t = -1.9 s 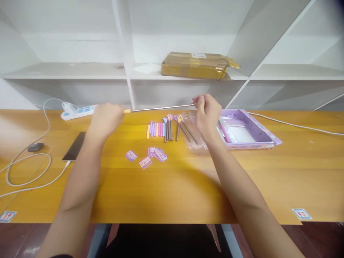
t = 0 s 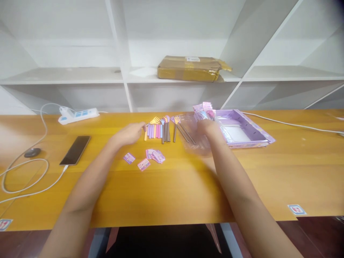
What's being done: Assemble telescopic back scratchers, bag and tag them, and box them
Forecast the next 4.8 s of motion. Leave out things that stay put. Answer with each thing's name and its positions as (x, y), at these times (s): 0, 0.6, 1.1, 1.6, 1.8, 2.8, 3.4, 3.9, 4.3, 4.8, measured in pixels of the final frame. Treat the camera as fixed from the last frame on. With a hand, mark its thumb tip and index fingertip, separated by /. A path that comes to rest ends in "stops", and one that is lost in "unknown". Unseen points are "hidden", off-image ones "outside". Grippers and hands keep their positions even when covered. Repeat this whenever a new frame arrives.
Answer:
yellow telescopic back scratcher: (144, 126) (150, 128) (168, 124) (167, 113) (169, 112) (175, 122) (175, 122) (170, 124) (157, 115) (148, 112)
clear plastic bag: (196, 135) (201, 128) (145, 106) (144, 94) (145, 94) (101, 82) (101, 83) (119, 87) (100, 80) (112, 85)
left hand: (139, 132)/(144, 132) (150, 133)/(148, 138) (169, 139)/(165, 139) (164, 130)/(162, 131) (164, 130)/(163, 131) (140, 103)/(134, 107) (142, 104)/(137, 108) (153, 111)/(147, 112) (135, 99)/(130, 103) (154, 111)/(149, 115)
right hand: (196, 131)/(196, 128) (196, 116)/(195, 118) (158, 132)/(164, 136) (165, 114)/(163, 116) (166, 115)/(164, 115) (175, 125)/(177, 129) (172, 124)/(177, 128) (165, 124)/(174, 133) (170, 124)/(184, 133) (164, 126)/(177, 136)

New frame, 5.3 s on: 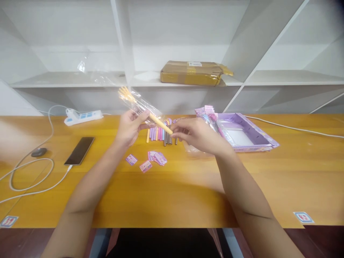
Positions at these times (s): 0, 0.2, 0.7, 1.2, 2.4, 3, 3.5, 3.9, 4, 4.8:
yellow telescopic back scratcher: (145, 112) (144, 111) (143, 108) (135, 104) (148, 108) (150, 110) (151, 114) (161, 133) (164, 144) (154, 171)
clear plastic bag: (120, 92) (127, 97) (138, 104) (135, 103) (142, 98) (142, 92) (146, 101) (161, 125) (165, 138) (155, 167)
left hand: (152, 111)/(146, 114) (159, 116)/(153, 119) (166, 127)/(164, 128) (159, 116)/(156, 120) (166, 125)/(163, 123) (167, 139)/(167, 130) (163, 140)/(165, 138) (163, 142)/(164, 137) unknown
right hand: (170, 134)/(172, 137) (166, 134)/(172, 131) (166, 133)/(173, 125) (166, 141)/(174, 128) (167, 130)/(170, 132) (162, 135)/(171, 136) (165, 134)/(174, 141) (167, 123)/(166, 128) (162, 126)/(167, 127) (161, 161)/(159, 153)

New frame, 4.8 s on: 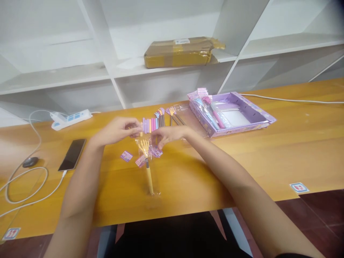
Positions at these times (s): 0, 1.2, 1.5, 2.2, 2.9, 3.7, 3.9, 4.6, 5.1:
pink and purple tag card: (156, 150) (158, 113) (149, 116) (142, 119) (141, 124) (142, 130) stops
left hand: (143, 130)/(139, 134) (143, 121)/(138, 131) (144, 118)/(140, 130) (142, 119)/(143, 128) (142, 119)/(139, 131) (144, 120)/(134, 134) (144, 120)/(134, 134) (145, 121)/(137, 134) (143, 121)/(140, 133)
right hand: (154, 155)/(153, 147) (157, 111)/(159, 113) (152, 114)/(152, 111) (145, 116)/(149, 118) (144, 120)/(148, 122) (147, 126)/(152, 128) (148, 124)/(151, 128) (150, 129)/(150, 131) (162, 115)/(163, 120)

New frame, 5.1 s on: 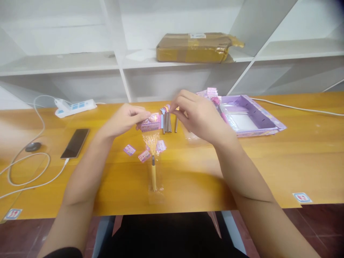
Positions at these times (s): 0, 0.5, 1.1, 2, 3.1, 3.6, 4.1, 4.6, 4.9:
yellow telescopic back scratcher: (153, 162) (153, 162) (154, 163) (155, 156) (155, 159) (156, 158) (156, 152) (159, 137) (163, 134)
clear plastic bag: (153, 160) (153, 160) (154, 161) (155, 156) (155, 157) (156, 157) (156, 150) (157, 133) (162, 131)
pink and purple tag card: (150, 124) (149, 124) (150, 126) (151, 123) (157, 120) (153, 121) (150, 118) (147, 106) (147, 101)
left hand: (152, 114)/(147, 127) (153, 114)/(142, 128) (154, 113)/(141, 127) (152, 134)/(155, 130) (157, 127)/(154, 133) (155, 128)/(155, 132) (149, 124)/(150, 127) (150, 111)/(149, 115) (149, 105)/(148, 111)
right hand: (173, 110)/(172, 115) (164, 124)/(148, 125) (157, 121)/(152, 109) (163, 126)/(163, 129) (153, 124)/(161, 117) (158, 125)/(159, 117) (157, 148)/(159, 144) (157, 139)/(155, 135) (158, 133)/(158, 129)

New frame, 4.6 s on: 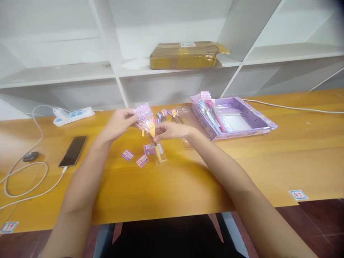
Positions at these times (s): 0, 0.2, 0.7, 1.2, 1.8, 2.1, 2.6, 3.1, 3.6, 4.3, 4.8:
yellow telescopic back scratcher: (155, 142) (158, 139) (231, 92) (217, 118) stops
clear plastic bag: (153, 138) (157, 136) (232, 82) (215, 116) stops
pink and purple tag card: (143, 113) (142, 108) (237, 48) (203, 98) stops
yellow handle grip: (143, 133) (143, 133) (143, 133) (143, 133) (143, 133) (143, 133) (141, 129) (134, 116) (139, 113) stops
telescopic metal rod with yellow claw: (174, 117) (174, 117) (174, 117) (174, 117) (174, 117) (174, 117) (171, 123) (175, 95) (176, 92) (177, 96) (179, 96)
left hand: (146, 117)/(145, 121) (145, 112)/(144, 117) (141, 113)/(146, 115) (141, 114)/(145, 115) (140, 114)/(144, 115) (143, 124)/(145, 124) (140, 134)/(141, 131) (132, 121)/(134, 120) (141, 117)/(140, 117) (139, 116)/(141, 114) (138, 115)/(141, 113)
right hand: (153, 144)/(152, 140) (154, 138)/(154, 134) (233, 84)/(238, 66) (215, 109)/(217, 104) (215, 103)/(213, 101) (186, 109)/(184, 111) (173, 125)/(176, 124) (184, 101)/(183, 105) (193, 77)/(185, 95) (194, 76)/(185, 96) (192, 79)/(186, 95)

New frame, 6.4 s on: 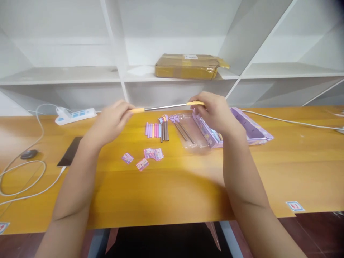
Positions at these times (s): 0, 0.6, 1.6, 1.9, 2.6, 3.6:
yellow handle grip: (134, 110) (135, 113) (142, 118) (143, 118) (137, 117) (142, 120)
telescopic metal rod with yellow claw: (176, 106) (173, 110) (165, 116) (166, 117) (161, 115) (164, 117)
left hand: (131, 113)/(135, 113) (137, 115)/(139, 112) (146, 119)/(147, 118) (146, 120)/(148, 118) (143, 119)/(142, 117) (148, 124)/(143, 123)
right hand: (197, 107)/(187, 104) (191, 109)/(182, 111) (178, 117)/(169, 113) (177, 117)/(169, 114) (169, 119)/(165, 101) (172, 118)/(166, 118)

